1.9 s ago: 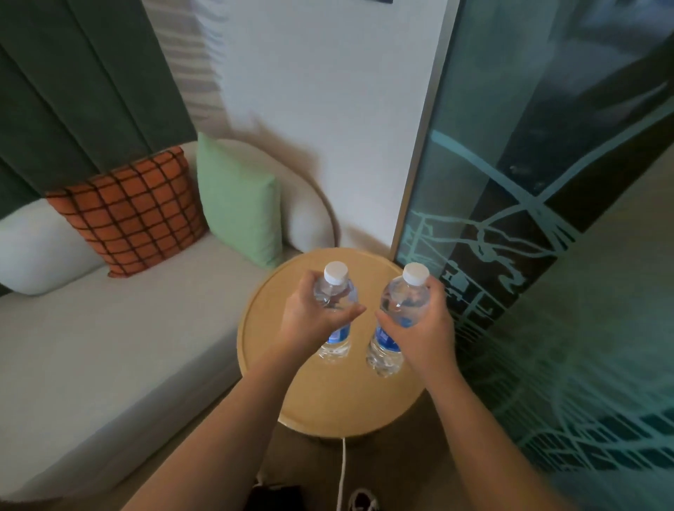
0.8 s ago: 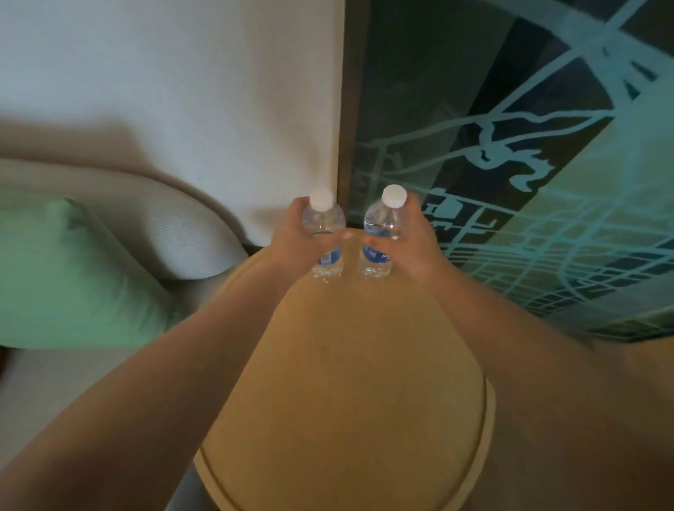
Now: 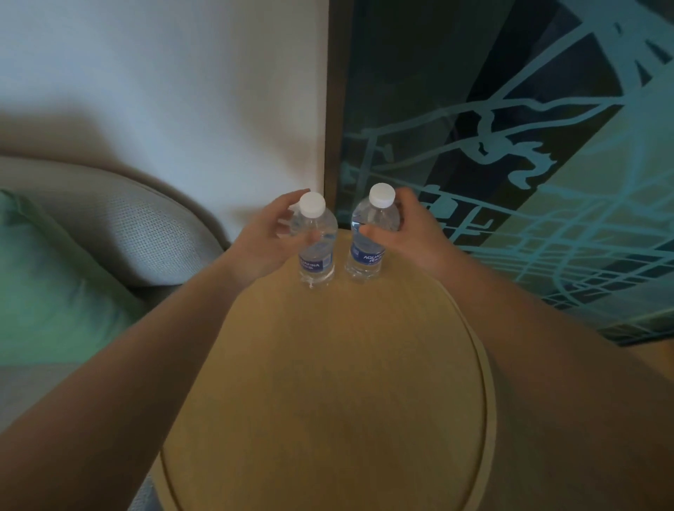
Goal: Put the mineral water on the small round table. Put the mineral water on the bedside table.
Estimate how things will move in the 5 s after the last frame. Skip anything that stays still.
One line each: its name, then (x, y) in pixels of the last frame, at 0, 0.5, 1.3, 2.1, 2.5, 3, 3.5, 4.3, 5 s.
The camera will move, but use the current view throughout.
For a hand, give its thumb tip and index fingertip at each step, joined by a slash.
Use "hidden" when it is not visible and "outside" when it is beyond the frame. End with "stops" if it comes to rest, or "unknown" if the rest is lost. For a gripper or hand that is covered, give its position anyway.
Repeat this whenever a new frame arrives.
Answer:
clear water bottle with blue label: (315, 241) (315, 220) (315, 204) (319, 211) (319, 211) (319, 211) (319, 211) hidden hidden
clear water bottle with blue label: (373, 233) (369, 226) (358, 210) (360, 212) (360, 212) (360, 212) (360, 212) hidden hidden
left hand: (322, 230)/(317, 199) (335, 205)/(303, 187) (312, 192)/(300, 171) (310, 194)/(281, 169) (316, 204)/(281, 161) (401, 373)/(346, 263) outside unknown
right hand: (359, 228)/(379, 196) (356, 221)/(379, 194) (351, 211)/(372, 180) (357, 208)/(391, 171) (419, 199)/(439, 162) (559, 373)/(567, 313) outside unknown

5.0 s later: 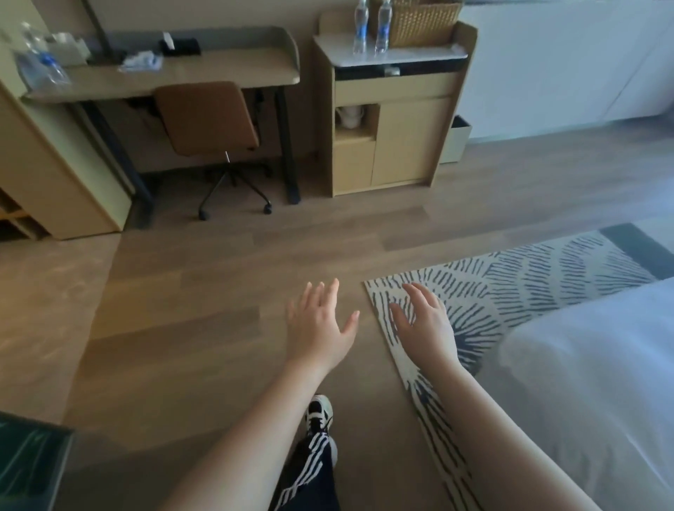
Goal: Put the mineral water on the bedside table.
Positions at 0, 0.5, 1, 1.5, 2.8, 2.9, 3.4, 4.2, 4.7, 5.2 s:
clear water bottle with blue label: (361, 27) (361, 27) (361, 27) (361, 27) (361, 29) (363, 30) (408, 26) (549, 52) (632, 71) outside
clear water bottle with blue label: (382, 27) (382, 27) (382, 27) (382, 27) (384, 23) (386, 22) (428, 22) (569, 56) (643, 79) outside
left hand: (354, 310)/(333, 278) (349, 148)/(335, 135) (368, 100)/(358, 91) (373, 55)/(364, 50) (370, 19)/(360, 12) (371, 19)/(361, 12) (418, 12)/(412, 9) (559, 44)/(562, 34) (644, 63)/(652, 55) outside
right hand: (394, 302)/(404, 282) (380, 154)/(388, 148) (391, 98)/(396, 97) (393, 57)/(396, 57) (378, 18)/(385, 7) (380, 17)/(389, 6) (422, 15)/(434, 10) (567, 46)/(589, 45) (646, 64)/(667, 71) outside

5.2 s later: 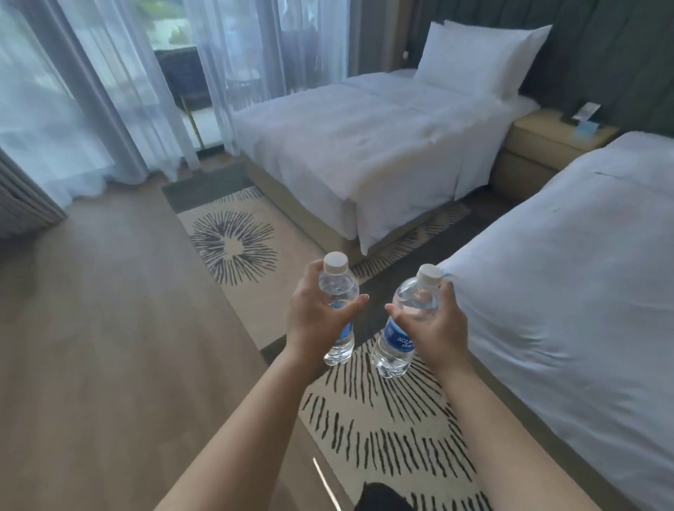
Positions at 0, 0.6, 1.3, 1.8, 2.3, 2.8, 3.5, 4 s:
clear water bottle with blue label: (337, 310) (381, 140) (430, 86) (470, 71) (525, 55) (547, 55) (564, 46) (567, 68)
clear water bottle with blue label: (408, 321) (412, 149) (455, 100) (491, 82) (547, 64) (571, 58) (580, 46) (579, 67)
left hand: (366, 298)/(335, 269) (397, 159)/(383, 142) (444, 102)/(437, 91) (481, 88)/(475, 81) (533, 66)/(526, 60) (553, 64)/(546, 59) (566, 62)/(559, 60) (569, 79)/(564, 75)
right hand: (386, 307)/(419, 282) (405, 170)/(428, 162) (454, 115)/(477, 110) (490, 96)/(511, 92) (542, 75)/(561, 71) (566, 67)/(582, 63) (573, 61)/(584, 60) (573, 76)/(581, 77)

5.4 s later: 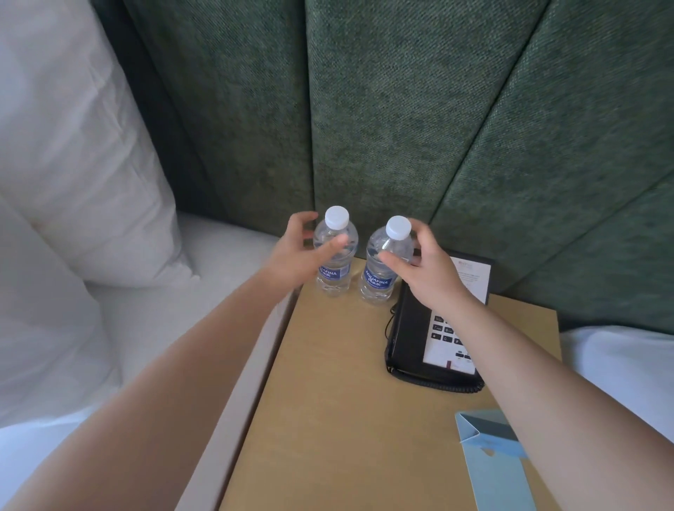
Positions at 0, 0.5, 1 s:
clear water bottle with blue label: (335, 253) (340, 242) (341, 230)
clear water bottle with blue label: (386, 260) (385, 247) (380, 239)
right hand: (378, 253)/(396, 221) (389, 243)/(396, 212) (378, 232)/(402, 214)

